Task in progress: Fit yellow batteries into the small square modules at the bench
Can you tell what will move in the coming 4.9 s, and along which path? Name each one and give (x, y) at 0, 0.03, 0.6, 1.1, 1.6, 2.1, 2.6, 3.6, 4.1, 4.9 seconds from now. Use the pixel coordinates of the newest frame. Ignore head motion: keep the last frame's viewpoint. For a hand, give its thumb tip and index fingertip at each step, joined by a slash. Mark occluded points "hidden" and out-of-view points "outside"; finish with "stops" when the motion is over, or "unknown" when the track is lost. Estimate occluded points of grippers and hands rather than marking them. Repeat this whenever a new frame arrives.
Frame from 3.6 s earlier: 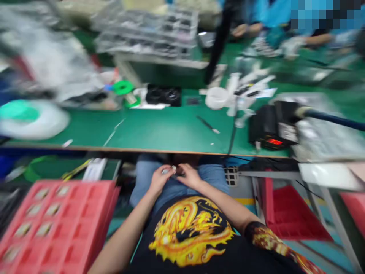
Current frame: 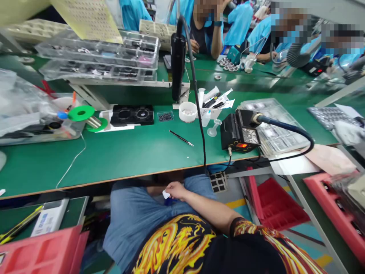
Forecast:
black-faced square module with yellow battery: hidden hidden (107, 157) (144, 128) (155, 123) (152, 125) (151, 115) (152, 115) (150, 115) (153, 118)
white square back cover: (166, 194) (166, 194) (151, 180) (159, 148) stops
right hand: (165, 191)/(166, 192) (165, 191)/(166, 192) (149, 180)/(149, 181) (153, 136)/(151, 125) (155, 131)/(158, 126) (153, 132)/(156, 127) (156, 128)/(159, 128) (158, 127)/(158, 120) (155, 127)/(156, 123) (159, 129)/(154, 120)

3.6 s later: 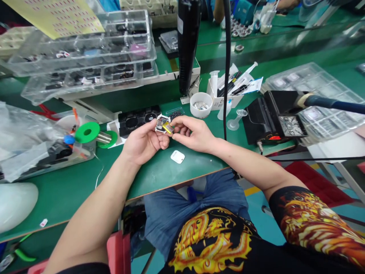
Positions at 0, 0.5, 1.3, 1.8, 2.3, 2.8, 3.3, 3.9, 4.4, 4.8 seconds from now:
black-faced square module with yellow battery: (164, 125) (163, 125) (166, 128) (170, 130) (172, 131) stops
left hand: (159, 118)/(169, 128) (159, 118)/(168, 129) (163, 123)/(171, 132) (168, 124)/(175, 134) (171, 129)/(174, 131) (173, 131)/(176, 130) (176, 137)/(177, 129) (176, 137)/(177, 130) (177, 136)/(178, 130) (179, 135)/(178, 131)
right hand: (172, 136)/(170, 127) (170, 137)/(169, 131) (174, 137)/(167, 127) (175, 137)/(172, 131) (173, 139)/(174, 131) (174, 137)/(176, 126) (172, 137)/(176, 127) (172, 125)/(174, 125) (170, 130)/(175, 127) (171, 131)/(174, 127)

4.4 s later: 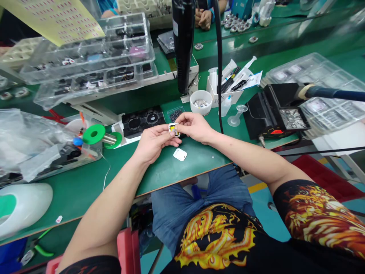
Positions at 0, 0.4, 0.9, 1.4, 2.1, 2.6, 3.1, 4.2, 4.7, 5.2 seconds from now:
left hand: (179, 133)/(179, 129) (180, 133)/(179, 129) (177, 130)/(177, 128) (177, 132)/(177, 128) (176, 129)/(176, 128) (178, 130)/(177, 128) (177, 130)/(175, 128) (172, 127)/(172, 125) (173, 129)/(174, 126) (175, 130)/(175, 128)
right hand: (171, 128)/(176, 126) (172, 129)/(175, 126) (171, 124)/(174, 125) (169, 128)/(173, 126) (176, 127)/(170, 127) (176, 126)/(171, 129) (176, 127)/(169, 130) (178, 129)/(166, 124) (177, 130)/(168, 126) (177, 129)/(170, 126)

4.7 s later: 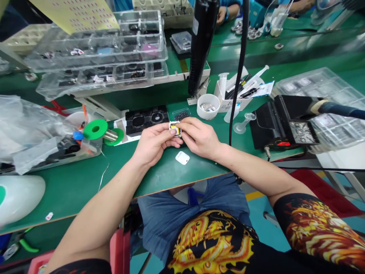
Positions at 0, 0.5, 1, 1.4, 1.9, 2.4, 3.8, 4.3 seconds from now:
black tweezers: hidden hidden (194, 136) (200, 126) (198, 123) (203, 123) (195, 134) (194, 136)
right hand: (183, 133)/(173, 128) (183, 132)/(175, 129) (193, 137)/(202, 135) (194, 128)/(199, 131) (193, 129)/(193, 131) (192, 128)/(191, 130) (181, 134)/(179, 137) (181, 135)/(178, 137)

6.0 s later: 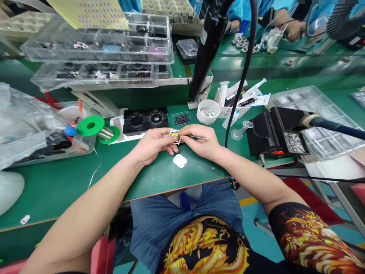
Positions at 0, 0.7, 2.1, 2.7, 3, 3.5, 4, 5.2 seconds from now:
black-faced square module with yellow battery: (175, 137) (175, 137) (174, 137) (175, 135) (176, 136) (173, 135) (165, 126) (169, 128)
black tweezers: (193, 137) (193, 137) (193, 139) (194, 139) (203, 132) (195, 126) (188, 140) (187, 139)
left hand: (182, 139)/(181, 137) (182, 139)/(181, 137) (182, 139)/(181, 137) (182, 139)/(181, 137) (182, 139)/(182, 137) (180, 136)/(180, 134) (172, 126)/(172, 126) (167, 124)/(173, 128)
right hand: (181, 136)/(179, 139) (181, 136)/(178, 139) (181, 137)/(177, 140) (181, 137)/(178, 139) (186, 129)/(185, 130) (188, 124)/(197, 134) (181, 144)/(184, 140) (181, 155)/(177, 155)

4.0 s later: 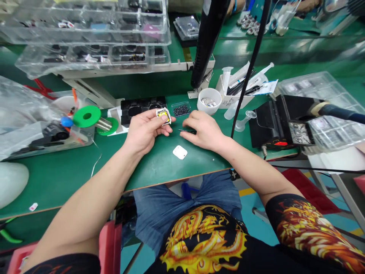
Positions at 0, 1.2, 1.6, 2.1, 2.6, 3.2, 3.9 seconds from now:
black-faced square module with yellow battery: (164, 116) (168, 118) (167, 119) (167, 116) (180, 124) stops
white square back cover: (180, 152) hidden (182, 152) (183, 145) (188, 122) (181, 121) (179, 119)
left hand: (171, 117)/(171, 117) (165, 114)/(173, 118) (165, 115)/(173, 118) (166, 120)/(172, 115) (186, 137)/(185, 122) (184, 134)/(186, 121) (186, 128)/(184, 118)
right hand: (181, 135)/(184, 131) (181, 147)/(177, 147) (178, 159)/(178, 152) (180, 151)/(177, 145) (180, 125)/(184, 119) (176, 128)/(180, 117) (178, 124)/(179, 115)

